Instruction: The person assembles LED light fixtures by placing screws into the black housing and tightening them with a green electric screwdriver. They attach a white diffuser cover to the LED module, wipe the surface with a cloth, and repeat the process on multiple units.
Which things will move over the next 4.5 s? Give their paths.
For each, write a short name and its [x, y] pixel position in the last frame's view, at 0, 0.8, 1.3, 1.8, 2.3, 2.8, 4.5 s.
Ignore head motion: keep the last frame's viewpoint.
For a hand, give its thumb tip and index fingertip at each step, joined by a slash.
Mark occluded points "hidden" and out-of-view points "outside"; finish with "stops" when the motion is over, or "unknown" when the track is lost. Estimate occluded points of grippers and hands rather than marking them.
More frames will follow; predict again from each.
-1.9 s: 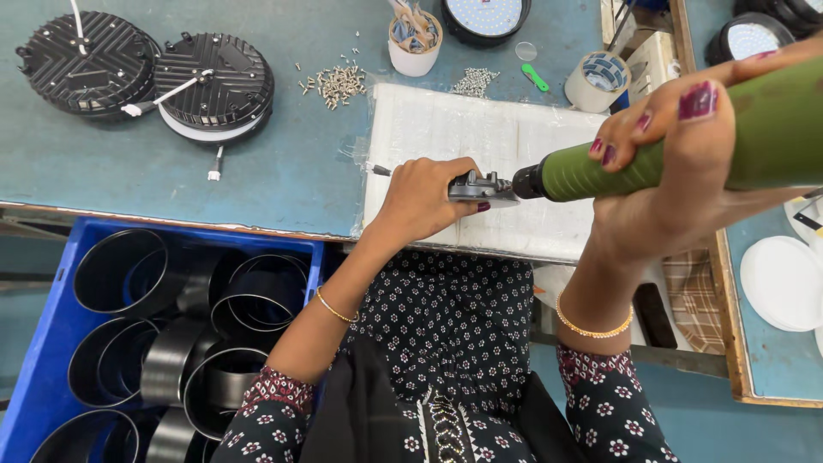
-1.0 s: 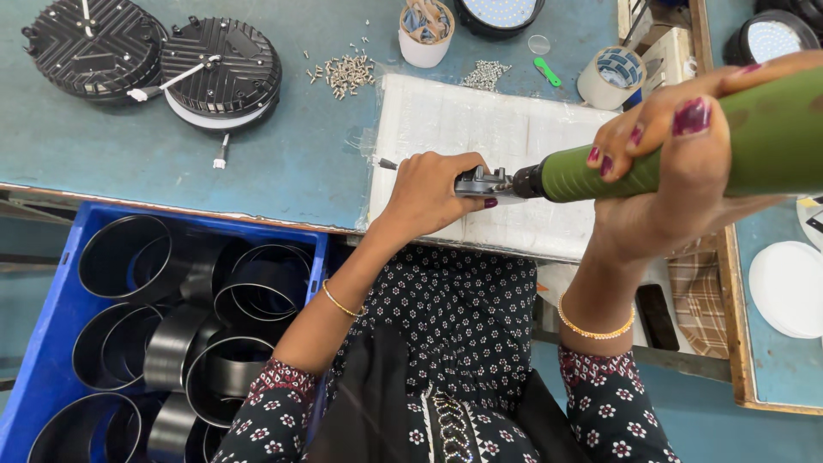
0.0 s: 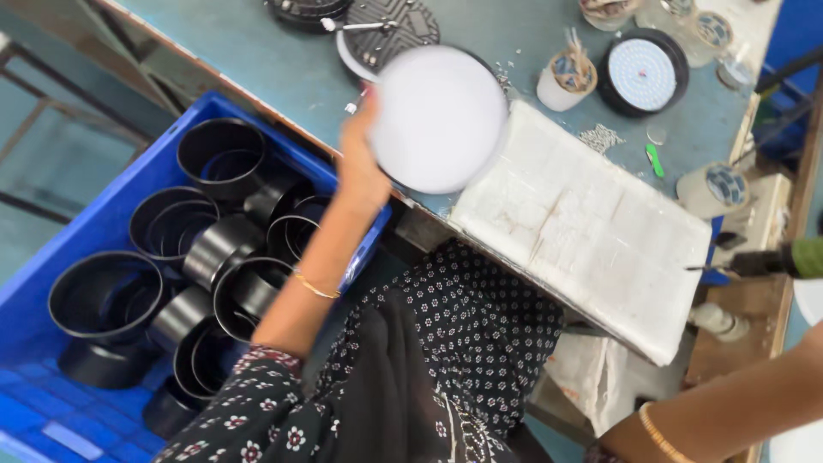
round light fixture with white cover: [437, 120] [251, 49] [269, 43] [278, 26] stops
black round housing with LED board: [642, 73] [642, 73] [642, 73] [642, 73] [643, 73] [638, 70] [542, 237]
left hand: [366, 95]/[398, 89] [179, 38]/[189, 40] outside outside [615, 90]/[628, 60] [643, 3]/outside unknown
right hand: [820, 288]/outside [651, 289]/[675, 285] [647, 289]/[662, 284] [634, 285]/[644, 282] [626, 289]/[633, 284] [617, 289]/[621, 285] [610, 270]/[610, 261]

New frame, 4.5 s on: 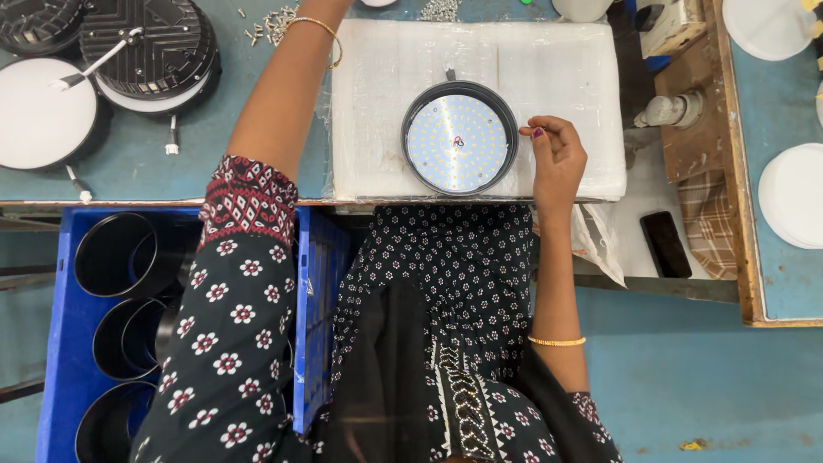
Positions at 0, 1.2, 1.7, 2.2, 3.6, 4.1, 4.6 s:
blue and beige striped cloth: hidden hidden [419, 128] [467, 113] [485, 142] [413, 138] [375, 124]
right hand: [538, 130]/[535, 121] [531, 132]/[527, 125] [514, 136]/[511, 114] [466, 134]/[482, 89] [493, 148]/[480, 134] [420, 147]/[421, 124] [391, 125]/[377, 119]

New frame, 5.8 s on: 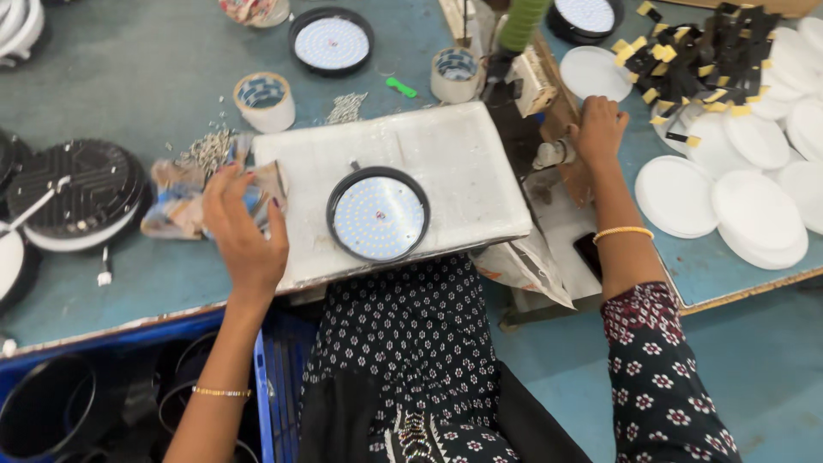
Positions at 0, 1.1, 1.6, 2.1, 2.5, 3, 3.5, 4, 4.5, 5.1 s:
black round housing with LED board: [378, 215] [378, 215] [378, 215] [378, 215] [389, 213] [397, 210] [362, 183] [359, 189] [371, 204] [380, 210]
white round diffuser cover: [595, 73] [613, 161] [481, 238] [372, 266] [390, 272] [398, 273] [405, 269] [379, 273] [368, 266] [350, 257]
blue and beige striped cloth: [206, 199] [229, 143] stops
left hand: [270, 204]/[247, 178] [328, 214]/[331, 209] [359, 228]/[341, 189] [393, 280]/[382, 267] [362, 190]/[342, 182] [375, 179]/[361, 175] [324, 198]/[345, 146] [355, 170]/[334, 152] [363, 207]/[366, 167] [400, 224]/[402, 185]
right hand: [562, 117]/[590, 89] [644, 172]/[626, 172] [545, 257]/[545, 252] [466, 271]/[468, 253] [495, 281]/[501, 267] [494, 288]/[500, 274] [485, 280]/[489, 266] [456, 286]/[460, 273] [446, 283]/[446, 272] [431, 262]/[431, 249]

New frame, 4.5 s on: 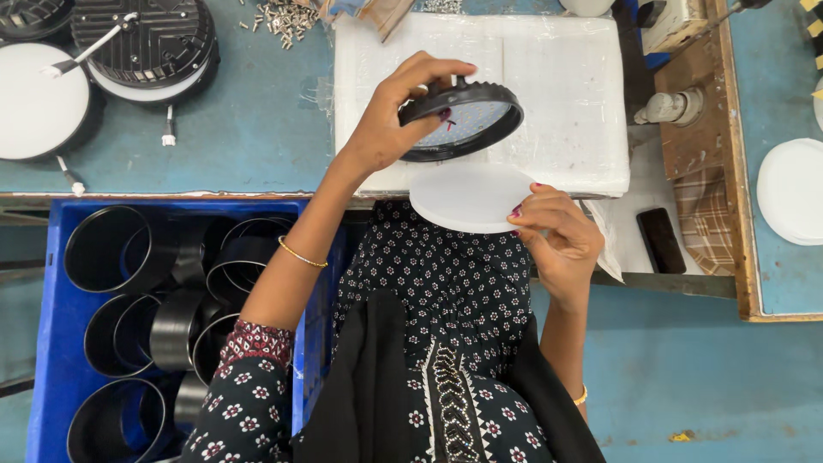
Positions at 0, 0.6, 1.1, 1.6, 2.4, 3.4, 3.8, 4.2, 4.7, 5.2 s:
black round housing with LED board: [459, 121] [474, 130] [473, 114] [479, 120] [490, 150] [469, 136] [442, 142] [466, 170] [464, 178] [468, 184]
white round diffuser cover: [473, 197] [466, 183] [475, 141] [481, 139] [497, 170] [458, 154] [443, 148] hidden hidden hidden
left hand: [443, 121]/[462, 74] [486, 151]/[501, 105] [470, 135]/[497, 91] [489, 160]/[508, 98] [492, 175]/[492, 122] [465, 157]/[450, 124] [409, 124]/[397, 112] [465, 191]/[463, 153] [465, 202]/[466, 162] [473, 212]/[474, 170]
right hand: [512, 227]/[517, 216] [503, 201]/[507, 187] [490, 147]/[507, 126] [492, 147]/[512, 130] [495, 167]/[514, 168] [489, 168]/[532, 135] [483, 179]/[482, 154] [490, 187]/[503, 145] [487, 194]/[497, 159] [534, 93]/[512, 93]

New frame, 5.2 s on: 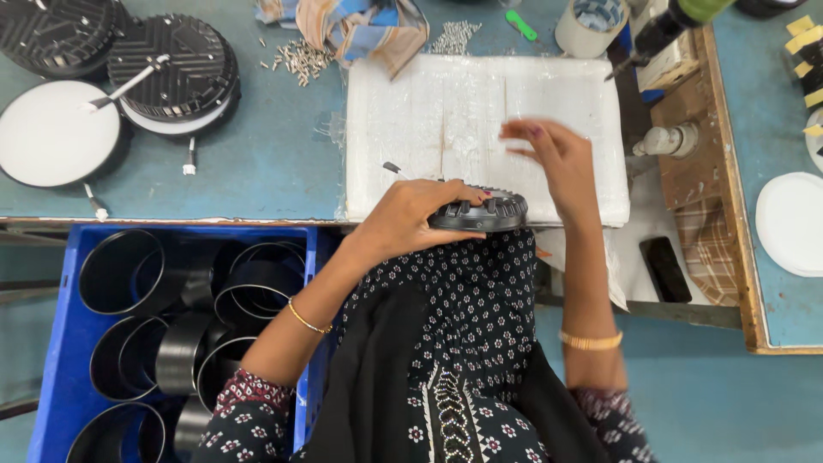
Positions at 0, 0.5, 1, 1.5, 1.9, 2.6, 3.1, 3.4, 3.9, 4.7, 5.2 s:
green electric screwdriver: [679, 18] [679, 18] [679, 18] [679, 18] [679, 18] [679, 18] outside [750, 0] [695, 119] [697, 115] [697, 85]
black round housing with LED board: [473, 212] [484, 203] [488, 194] [491, 193] [495, 192] [496, 192] [495, 181] [495, 177] [493, 177] [493, 179] [492, 197]
small silver screw: hidden [482, 21] [499, 79] [512, 192] [514, 193] [516, 194] hidden hidden hidden hidden [509, 162]
left hand: [478, 239]/[478, 199] [491, 231]/[484, 189] [499, 217]/[487, 181] [511, 216]/[491, 177] [515, 215]/[497, 177] [519, 213]/[500, 177] [511, 201]/[493, 168] [509, 197]/[491, 164] [510, 196]/[491, 164] [510, 198]/[490, 166] [504, 216]/[494, 182]
right hand: [534, 127]/[513, 127] [477, 14]/[476, 4] [506, 75]/[504, 72] [524, 194]/[517, 191] [527, 194]/[522, 195] [525, 198]/[526, 191] outside outside [758, 72]/[788, 30] [782, 23]/[722, 86] [757, 11]/outside

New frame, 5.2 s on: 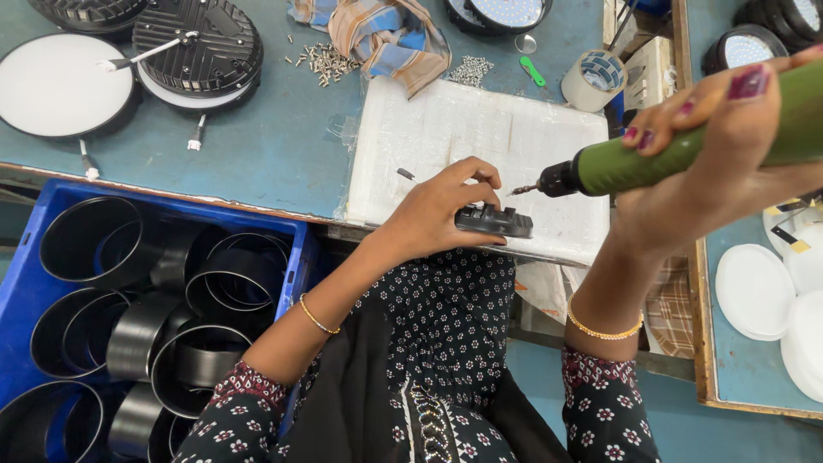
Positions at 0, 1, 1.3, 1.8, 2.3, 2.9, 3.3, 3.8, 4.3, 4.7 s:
green electric screwdriver: [688, 152] [685, 131] [685, 134] [687, 157] [669, 196] [664, 196] [684, 170] [782, 34] [820, 28] [820, 28]
black round housing with LED board: [490, 223] [490, 223] [491, 225] [490, 222] [491, 212] [493, 210] [493, 198] [471, 153] [480, 165] [467, 180]
white round diffuser cover: hidden hidden hidden hidden hidden hidden [498, 213] [471, 153] [474, 176] [462, 195]
left hand: [498, 242]/[494, 209] [499, 243]/[493, 211] [500, 244]/[495, 212] [498, 241]/[494, 209] [503, 234]/[495, 204] [506, 231]/[496, 199] [502, 219]/[490, 188] [426, 134]/[433, 117] [437, 161]/[431, 111] [422, 179]/[434, 152]
right hand: [748, 99]/[787, 66] [721, 82]/[751, 78] [725, 86]/[748, 83] [791, 94]/[779, 94] [782, 151]/[722, 190] [725, 174]/[735, 135] [724, 124]/[738, 104] [632, 108]/[735, 97] [506, 201]/[521, 187] [489, 211]/[502, 170]

